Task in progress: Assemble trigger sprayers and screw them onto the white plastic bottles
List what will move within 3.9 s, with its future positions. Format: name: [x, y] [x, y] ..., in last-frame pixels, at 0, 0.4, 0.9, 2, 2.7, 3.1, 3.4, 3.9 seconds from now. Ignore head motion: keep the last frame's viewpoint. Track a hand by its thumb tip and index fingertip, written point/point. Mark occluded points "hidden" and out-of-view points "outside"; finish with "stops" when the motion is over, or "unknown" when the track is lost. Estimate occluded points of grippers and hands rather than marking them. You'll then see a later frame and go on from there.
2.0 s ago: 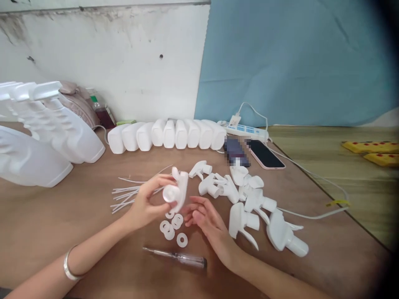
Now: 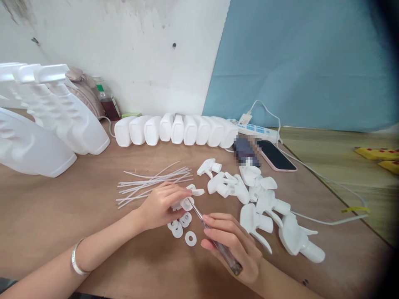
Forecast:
clear-handled screwdriver: [213, 234] [202, 238] [214, 223] [220, 207] [225, 197] stops
white ring gasket: hidden hidden hidden hidden [192, 205] [193, 206] [194, 204] [201, 200]
left hand: [185, 208]/[193, 197] [187, 207]/[194, 197] [188, 207]/[194, 198] [186, 209]/[198, 201] [186, 210]/[192, 209] [187, 213]/[193, 210] [187, 212]/[192, 204] [187, 210]/[189, 193]
right hand: [207, 239]/[204, 234] [196, 243]/[195, 239] [212, 225]/[208, 225] [219, 209]/[218, 205] [231, 190]/[225, 195] [230, 190]/[223, 196] [231, 190]/[224, 195] [232, 190]/[227, 193]

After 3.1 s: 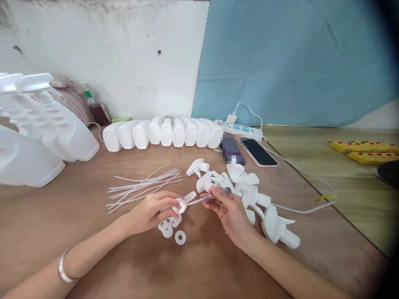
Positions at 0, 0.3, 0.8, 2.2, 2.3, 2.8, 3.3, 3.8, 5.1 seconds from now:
white trigger sprayer head: [180, 203] [179, 203] [178, 201] [233, 212] [227, 217] [213, 212] stops
clear-handled screwdriver: [208, 198] [207, 197] [207, 196] [154, 269] [155, 267] [181, 245] [172, 233] [176, 241] [176, 246]
white ring gasket: [180, 206] [180, 203] [186, 199] [197, 227] hidden hidden hidden hidden hidden
white plastic bottle: [80, 138] [80, 138] [80, 138] [80, 138] [80, 138] [80, 138] [69, 131] [72, 132] [166, 203]
white trigger sprayer head: [36, 82] [36, 82] [36, 82] [36, 82] [36, 82] [36, 82] [34, 82] [36, 82] [254, 218]
left hand: [175, 213]/[180, 210] [174, 212]/[179, 204] [175, 210]/[176, 194] [224, 205]/[243, 201] [217, 209]/[234, 204] [180, 185]/[192, 169] [70, 139]/[43, 127] [83, 140]/[55, 132] [146, 218]/[157, 214]
right hand: [213, 188]/[208, 194] [213, 187]/[208, 193] [214, 187]/[212, 191] outside outside [202, 277]/[191, 281] [192, 261]/[181, 270] [185, 265]/[185, 275] unknown

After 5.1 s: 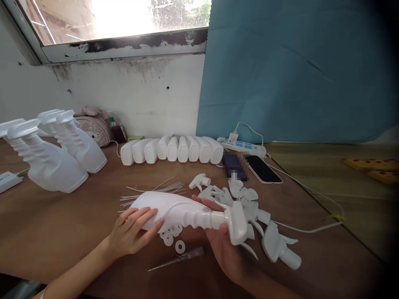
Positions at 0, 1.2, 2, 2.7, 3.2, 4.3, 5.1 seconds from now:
white plastic bottle: [167, 209] [165, 212] [148, 241] [114, 183] [103, 164] [115, 156] [113, 157]
white trigger sprayer head: [235, 223] [233, 209] [234, 259] hidden hidden [178, 293] [149, 205]
thin white dip tube: hidden hidden hidden [175, 209] [176, 209] [179, 208] [168, 202]
left hand: [150, 223]/[159, 219] [130, 205]/[143, 189] [117, 221]/[125, 221] unknown

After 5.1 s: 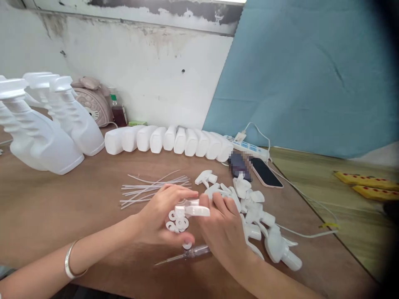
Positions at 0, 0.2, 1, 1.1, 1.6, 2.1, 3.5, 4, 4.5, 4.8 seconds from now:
clear-handled screwdriver: [186, 255] [186, 255] [186, 255] [186, 255] [186, 255] [186, 255] hidden [186, 213] [200, 196] [202, 189]
white trigger sprayer head: [193, 210] [163, 192] [167, 205] [166, 205] [171, 229] [169, 224] [173, 191] [174, 192] stops
thin white dip tube: [180, 198] [178, 196] [182, 210] [180, 210] [154, 192] [133, 179] hidden hidden hidden hidden
left hand: [195, 244]/[198, 200] [171, 178]/[171, 188] [182, 208]/[180, 211] [183, 207]/[180, 210] [170, 247]/[189, 229] [176, 227]/[181, 225] [176, 183]/[175, 194] [179, 183]/[177, 196] [183, 185]/[175, 201] [181, 185]/[172, 200]
right hand: [210, 206]/[201, 213] [184, 202]/[180, 203] [178, 211]/[190, 222] [176, 210]/[190, 220] [166, 161]/[171, 169] [139, 176]/[135, 173] unknown

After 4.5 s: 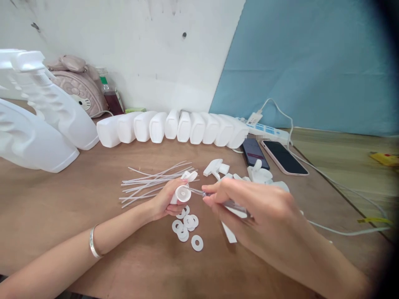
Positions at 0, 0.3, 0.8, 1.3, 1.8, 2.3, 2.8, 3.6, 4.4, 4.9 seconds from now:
clear-handled screwdriver: [215, 198] [217, 188] [220, 185] [217, 187] [216, 183] [207, 179] [207, 191] outside hidden [225, 203]
white trigger sprayer head: [183, 190] [182, 188] [184, 197] [185, 199] [182, 195] [181, 190] [179, 186] hidden [225, 211] [219, 212]
white ring gasket: [183, 194] [183, 190] [183, 201] [185, 204] [182, 198] [180, 192] [182, 212] hidden hidden hidden
left hand: [190, 180]/[181, 198] [188, 179]/[178, 197] [190, 185]/[183, 197] [194, 189]/[191, 193] [192, 186]/[182, 198] [188, 180]/[178, 196] [185, 177]/[180, 190] unknown
right hand: [219, 196]/[220, 212] [217, 186]/[225, 196] [214, 181]/[227, 188] [212, 185]/[225, 187] [213, 177]/[227, 176] [207, 175]/[220, 175] [204, 186]/[215, 181] [350, 169]/[366, 173] unknown

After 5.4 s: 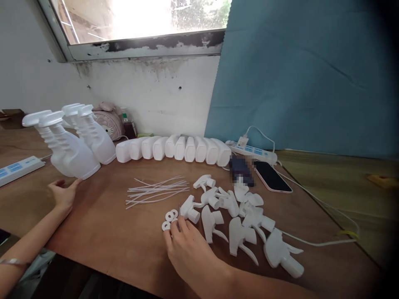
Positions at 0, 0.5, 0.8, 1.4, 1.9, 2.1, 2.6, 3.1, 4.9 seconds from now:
clear-handled screwdriver: [182, 211] [178, 225] [174, 216] [184, 242] stops
white plastic bottle: [78, 158] [76, 157] [81, 158] [169, 182] [186, 214] [187, 220] [194, 209] [118, 203] [119, 148]
white trigger sprayer head: [51, 120] [48, 119] [55, 120] [244, 168] [269, 165] [277, 163] [287, 162] [325, 150] [320, 144]
thin white dip tube: hidden hidden hidden hidden hidden hidden hidden [216, 169] [214, 187]
right hand: [171, 241]/[171, 234] [175, 248]/[173, 242] [173, 236]/[171, 239] [218, 159]/[207, 162] [235, 155]/[237, 161] [239, 152]/[241, 158] [250, 146]/[252, 159] [293, 135]/[302, 149] [291, 137]/[304, 148]

